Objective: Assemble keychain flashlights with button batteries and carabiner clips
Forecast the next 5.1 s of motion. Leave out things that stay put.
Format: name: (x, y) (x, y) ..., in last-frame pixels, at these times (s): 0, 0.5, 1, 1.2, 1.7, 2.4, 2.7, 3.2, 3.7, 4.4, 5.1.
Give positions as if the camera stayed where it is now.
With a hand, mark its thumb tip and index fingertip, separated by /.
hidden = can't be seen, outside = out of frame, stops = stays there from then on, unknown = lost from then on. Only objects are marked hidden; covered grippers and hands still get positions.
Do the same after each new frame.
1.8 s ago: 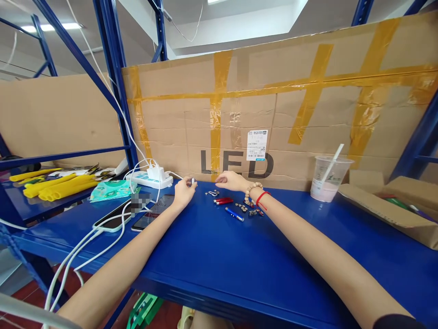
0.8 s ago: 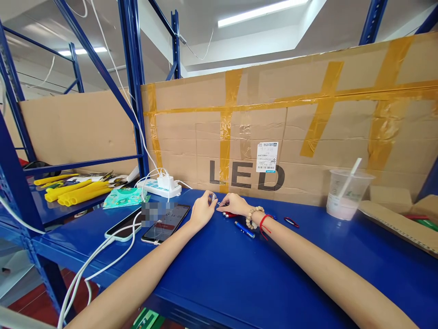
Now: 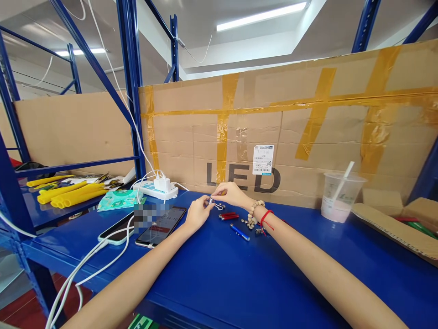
silver flashlight body: (209, 200) (209, 201) (210, 202) (211, 203) (210, 204) (210, 202) (210, 203) (206, 201) (207, 200) (240, 200) (245, 213)
silver carabiner clip: (220, 207) (220, 207) (220, 207) (220, 207) (220, 207) (220, 207) (220, 207) (220, 207) (222, 208) (257, 207) (268, 229)
left hand: (213, 203)/(213, 203) (212, 203)/(212, 202) (213, 204)/(213, 204) (214, 205)/(214, 205) (215, 205)/(214, 205) (215, 204)/(214, 204) (215, 205)/(214, 205) (210, 202)/(210, 202) (213, 197)/(212, 205) (253, 202)/(246, 206) (263, 212)/(252, 218)
right hand: (212, 197)/(211, 198) (221, 197)/(217, 198) (225, 205)/(219, 206) (225, 206)/(222, 206) (222, 198)/(223, 200) (211, 198)/(210, 198) (212, 199)/(210, 199) (216, 198)/(214, 198) (226, 209)/(225, 211) (262, 200)/(256, 198) (258, 217)/(255, 226)

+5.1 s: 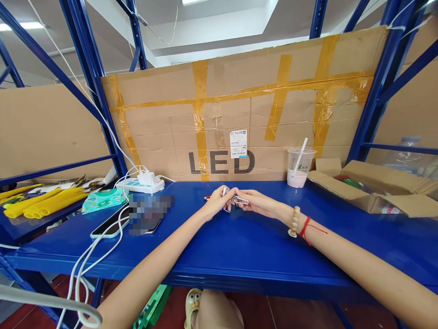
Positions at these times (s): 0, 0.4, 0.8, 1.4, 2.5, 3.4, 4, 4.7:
silver carabiner clip: (242, 200) (234, 200) (234, 195) (233, 198) (239, 194) (239, 198) (236, 190) (258, 200)
left hand: (238, 188)/(230, 195) (237, 188)/(227, 193) (230, 188)/(225, 189) (232, 190)/(226, 192) (235, 190)/(229, 195) (235, 194)/(234, 196) (242, 198)/(227, 191) (244, 197)/(227, 190)
right hand: (233, 192)/(233, 200) (236, 191)/(232, 195) (232, 200)/(229, 197) (235, 201)/(232, 200) (236, 197)/(239, 204) (235, 199)/(236, 205) (237, 192)/(231, 194) (246, 190)/(241, 187)

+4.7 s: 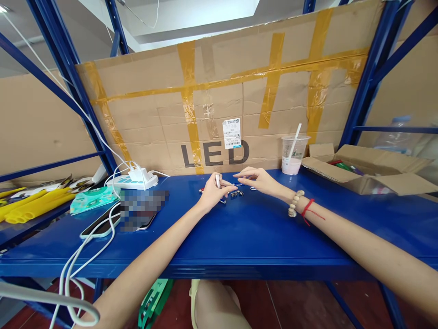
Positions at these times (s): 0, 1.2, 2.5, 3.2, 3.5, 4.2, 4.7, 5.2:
silver flashlight body: (218, 180) (230, 184) (233, 186) (229, 186) (230, 189) stops
silver flashlight end cap: hidden (235, 181) (236, 184) (234, 184) (236, 188) (236, 192) (235, 188) (235, 188)
left hand: (238, 186)/(220, 181) (236, 187)/(236, 188) (233, 189)/(239, 183) (231, 186)/(236, 185) (232, 190)/(237, 189) (233, 195)/(233, 197) (232, 191)/(234, 191) (233, 190)/(238, 189)
right hand: (240, 179)/(235, 176) (236, 180)/(236, 182) (235, 185)/(238, 189) (236, 185)/(237, 184) (236, 187)/(236, 186) (236, 193)/(238, 194) (234, 188)/(236, 195) (234, 188)/(238, 193)

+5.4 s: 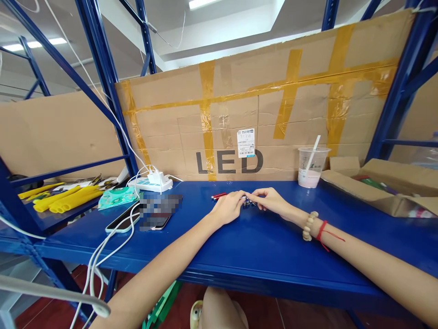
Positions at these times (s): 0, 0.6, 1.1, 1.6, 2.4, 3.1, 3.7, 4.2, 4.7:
silver flashlight body: (243, 197) (243, 194) (246, 196) (245, 195) (245, 196) (244, 198) (242, 193) (240, 199) (238, 210)
silver flashlight end cap: (246, 196) (245, 193) (249, 196) (248, 195) (250, 196) (248, 197) (246, 192) (245, 199) (242, 209)
left hand: (245, 199)/(248, 199) (242, 197)/(244, 197) (245, 197)/(248, 199) (245, 198)/(246, 197) (246, 199)/(249, 199) (246, 200)/(247, 200) (243, 194)/(246, 193) (239, 200)/(244, 199) (239, 210)/(242, 213)
right hand: (245, 196)/(249, 202) (246, 194)/(247, 195) (249, 197)/(248, 196) (250, 194)/(247, 195) (251, 195)/(252, 197) (248, 196)/(250, 201) (247, 193)/(247, 191) (247, 197)/(245, 196) (239, 207)/(244, 208)

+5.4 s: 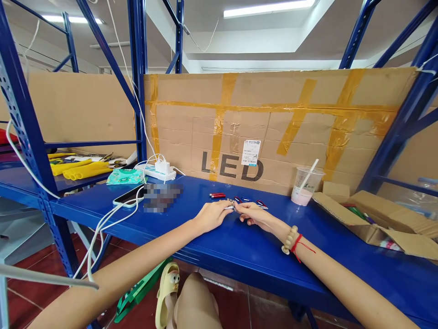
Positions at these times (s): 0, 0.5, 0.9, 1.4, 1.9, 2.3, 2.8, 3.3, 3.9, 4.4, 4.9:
silver flashlight body: (230, 207) (232, 203) (239, 204) (238, 210) (238, 211) (238, 210) (231, 196) (230, 189) (229, 196) (227, 193) (226, 194)
silver carabiner clip: (263, 207) (263, 207) (263, 207) (263, 207) (263, 207) (263, 207) (263, 207) (261, 208) (242, 209) (244, 211) (245, 212)
silver flashlight end cap: (234, 207) (236, 202) (243, 203) (243, 211) (241, 210) (242, 210) hidden hidden hidden hidden hidden
left hand: (232, 209)/(236, 207) (235, 204)/(239, 205) (241, 204)/(243, 208) (241, 212)/(244, 217) (239, 212)/(242, 218) (240, 211)/(243, 217) (236, 195)/(237, 199) (238, 189)/(236, 191) (238, 194)/(234, 203) (237, 193)/(232, 199) (237, 192)/(226, 199)
right hand: (231, 205)/(233, 213) (236, 201)/(243, 210) (245, 203)/(243, 204) (243, 211)/(247, 212) (241, 207)/(246, 219) (239, 204)/(244, 220) (253, 201)/(255, 196) (262, 208)/(261, 211) (244, 209)/(242, 211) (245, 208)/(245, 211) (278, 196)/(278, 192)

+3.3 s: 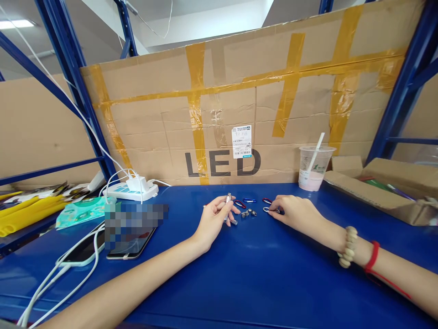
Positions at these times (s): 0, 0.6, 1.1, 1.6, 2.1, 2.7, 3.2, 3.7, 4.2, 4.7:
silver flashlight body: (227, 200) (228, 210) (224, 207) (222, 211) (218, 222) (216, 205) (212, 204) (226, 209) (234, 218) (236, 221)
silver carabiner clip: (270, 210) (249, 220) (251, 222) stops
left hand: (237, 199)/(236, 200) (240, 205)/(237, 218) (237, 204)/(233, 213) (237, 204)/(225, 218) (230, 204)/(224, 225) (222, 199)/(219, 211) (216, 201)/(215, 209) (234, 213)/(229, 216) (242, 221)/(242, 227) (245, 222)/(243, 227)
right hand: (272, 211)/(271, 214) (251, 223)/(249, 224) (253, 221)/(253, 222) (284, 188)/(282, 182) (280, 186)/(280, 184) (268, 183)/(270, 185) (245, 184)/(252, 180) (234, 190)/(234, 190) (239, 217)/(238, 217) (242, 218)/(239, 219)

